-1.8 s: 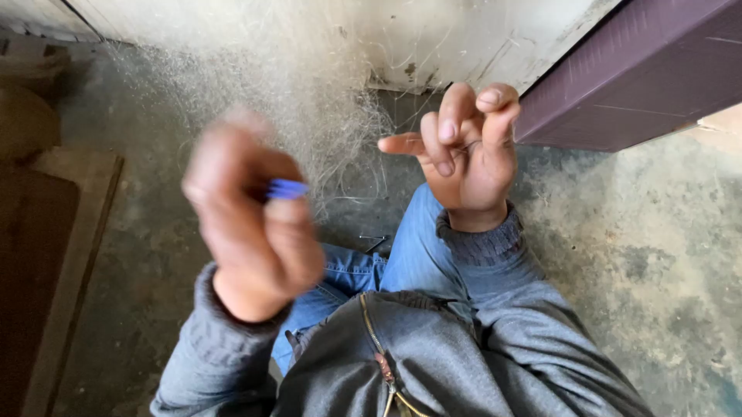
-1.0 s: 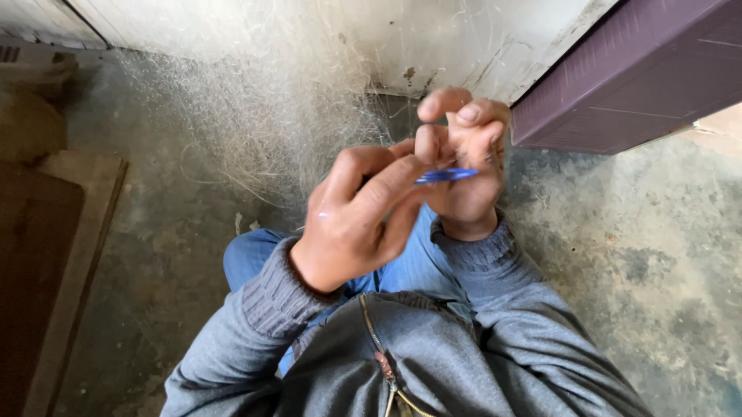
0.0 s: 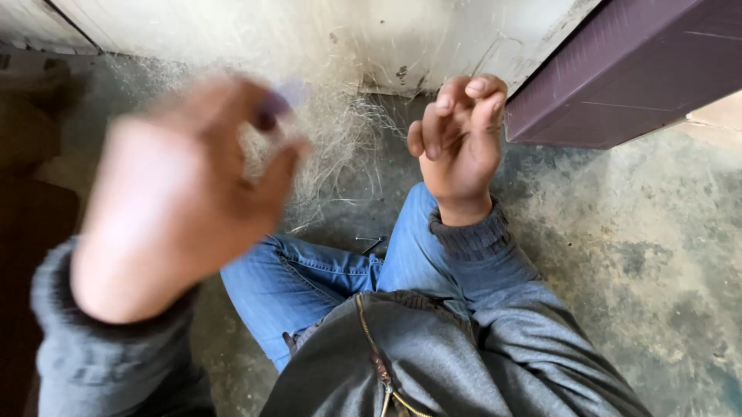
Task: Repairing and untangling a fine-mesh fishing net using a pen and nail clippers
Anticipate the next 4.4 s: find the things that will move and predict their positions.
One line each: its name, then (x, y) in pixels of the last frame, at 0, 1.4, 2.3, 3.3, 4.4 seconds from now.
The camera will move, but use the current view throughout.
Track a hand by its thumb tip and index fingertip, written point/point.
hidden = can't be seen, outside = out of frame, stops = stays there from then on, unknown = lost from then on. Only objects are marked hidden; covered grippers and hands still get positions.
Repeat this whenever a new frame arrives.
blue netting needle: (276, 104) hidden (394, 110) (402, 124) (393, 121)
translucent fine-mesh fishing net: (313, 104) (330, 143) (246, 87) (239, 90) (243, 95)
left hand: (297, 141)/(273, 122) outside/(313, 28) (375, 99)/(383, 101) (384, 109)/(390, 111) (365, 109)/(375, 121)
right hand: (493, 100)/(471, 94) (457, 119)/(463, 102) (454, 114)/(453, 107) (448, 107)/(446, 105) (436, 107)/(436, 100)

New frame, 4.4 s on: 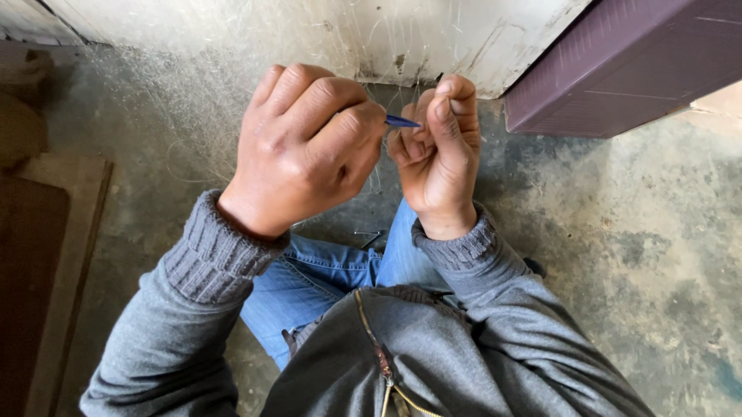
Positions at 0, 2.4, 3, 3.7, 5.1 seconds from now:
blue netting needle: (394, 120) hidden (403, 119) (190, 52) hidden
translucent fine-mesh fishing net: (232, 93) (302, 98) (270, 85) (314, 95) (306, 134)
left hand: (363, 108)/(374, 121) (251, 17)/outside (392, 116)/(382, 120) (297, 107)/(305, 80) (376, 43)/(384, 48)
right hand: (440, 103)/(439, 96) (436, 81)/(414, 90) (460, 96)/(434, 104) (454, 92)/(436, 93) (402, 143)/(416, 101)

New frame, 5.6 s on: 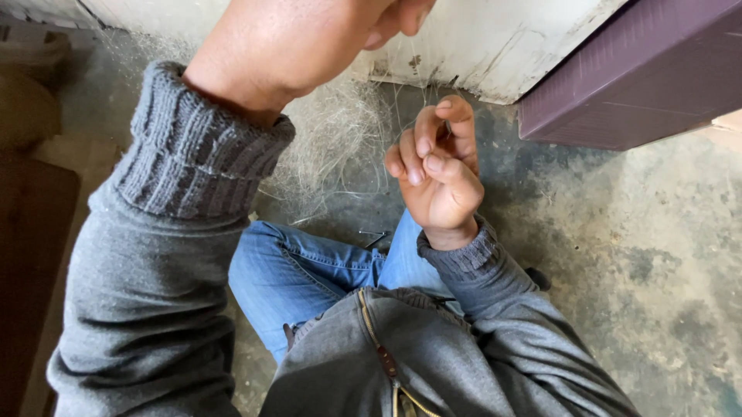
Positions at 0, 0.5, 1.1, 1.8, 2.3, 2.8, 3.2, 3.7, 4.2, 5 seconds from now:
blue netting needle: hidden (400, 57) (427, 318) (441, 290) (387, 222) (404, 159) (441, 180) (362, 347) (407, 270) (457, 299)
translucent fine-mesh fishing net: (325, 122) (182, 53) (291, 96) (286, 101) (292, 99) (288, 93) (281, 95) (283, 92) (293, 91) (295, 97)
left hand: (407, 11)/(399, 40) (401, 112)/(428, 141) (421, 310)/(458, 297) (443, 300)/(465, 278) (393, 236)/(398, 213) (377, 166)/(391, 151) (410, 185)/(426, 161) (378, 293)/(382, 290) (403, 271)/(427, 262) (429, 282)/(478, 272)
right hand: (428, 160)/(444, 105) (427, 165)/(436, 126) (404, 159)/(442, 122) (467, 176)/(442, 132) (496, 166)/(464, 124) (504, 173)/(451, 136) (502, 171)/(438, 148) (469, 151)/(439, 127) (468, 153)/(462, 115) (468, 167)/(455, 117)

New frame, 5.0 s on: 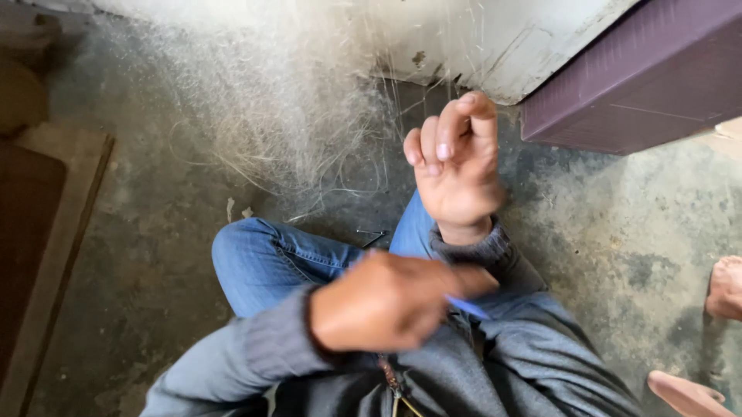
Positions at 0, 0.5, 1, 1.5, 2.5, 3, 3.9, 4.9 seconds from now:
blue netting needle: (459, 305) (416, 159) (449, 177) (391, 277) (172, 252) (368, 300) (382, 208) (472, 357)
translucent fine-mesh fishing net: (292, 87) (290, 79) (279, 84) (280, 92) (277, 90) (276, 92) (290, 79) (285, 85)
left hand: (430, 286)/(483, 276) (383, 161)/(400, 156) (434, 167)/(434, 167) (390, 257)/(389, 255) (210, 273)/(235, 240) (373, 310)/(397, 268) (348, 195)/(359, 189) (475, 391)/(488, 375)
right hand: (474, 165)/(461, 112) (529, 172)/(458, 128) (522, 151)/(437, 134) (481, 187)/(446, 122) (468, 173)/(492, 117) (486, 170)/(496, 117) (525, 155)/(492, 137) (432, 189)/(464, 136)

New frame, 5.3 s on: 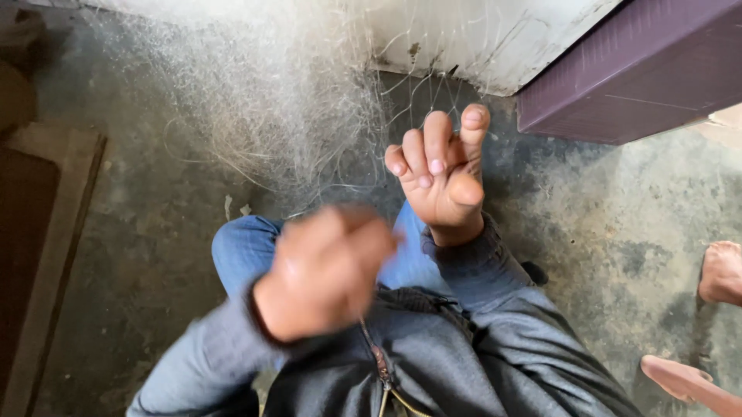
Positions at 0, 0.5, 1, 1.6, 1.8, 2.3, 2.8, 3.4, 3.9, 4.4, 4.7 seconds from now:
blue netting needle: (457, 283) (427, 179) (409, 242) (392, 299) (392, 300) (404, 294) (425, 339) (373, 107) (399, 140) (396, 182) (405, 191)
translucent fine-mesh fishing net: (284, 81) (277, 79) (280, 77) (274, 81) (272, 84) (265, 87) (267, 88) (179, 79) (270, 71) (201, 75) (275, 84)
left hand: (374, 245)/(392, 240) (389, 159)/(412, 158) (324, 337)/(319, 366) (386, 283)/(406, 268) (389, 288)/(403, 273) (396, 281)/(407, 267) (423, 327)/(453, 301) (400, 111)/(422, 89) (379, 134)/(374, 134) (359, 149)/(385, 139) (75, 282)/(104, 224)
right hand: (475, 194)/(470, 126) (478, 176)/(446, 148) (474, 173)/(467, 135) (492, 160)/(463, 147) (486, 163)/(454, 148) (478, 167)/(442, 165) (450, 167)/(440, 159) (472, 148)/(442, 125) (470, 159)/(445, 170) (434, 150)/(413, 159) (452, 149)/(421, 143)

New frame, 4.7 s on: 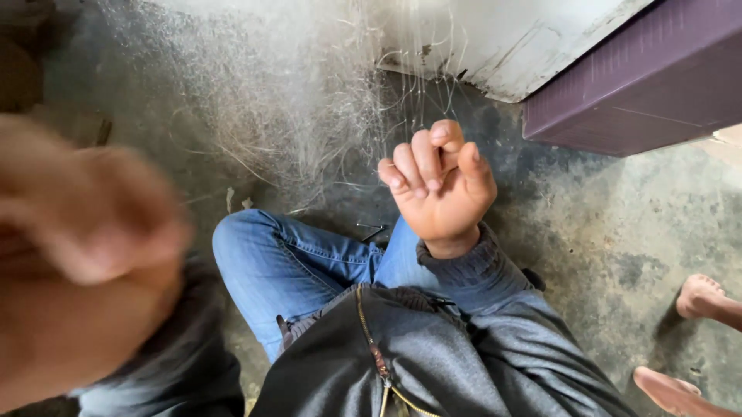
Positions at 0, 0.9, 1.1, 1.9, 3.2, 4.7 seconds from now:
blue netting needle: (425, 189) (437, 208) (416, 141) (418, 150) (356, 205) (335, 144)
translucent fine-mesh fishing net: (296, 75) (291, 81) (296, 79) (276, 77) (282, 81) (288, 81)
left hand: (95, 264)/(126, 207) (390, 219)/(413, 205) (375, 164)/(392, 141) (387, 154)/(395, 142) (365, 219)/(367, 202) (370, 146)/(368, 158)
right hand: (469, 149)/(438, 142) (487, 186)/(454, 167) (488, 175)/(451, 171) (465, 139)/(441, 168) (470, 154)/(438, 141) (489, 145)/(453, 119)

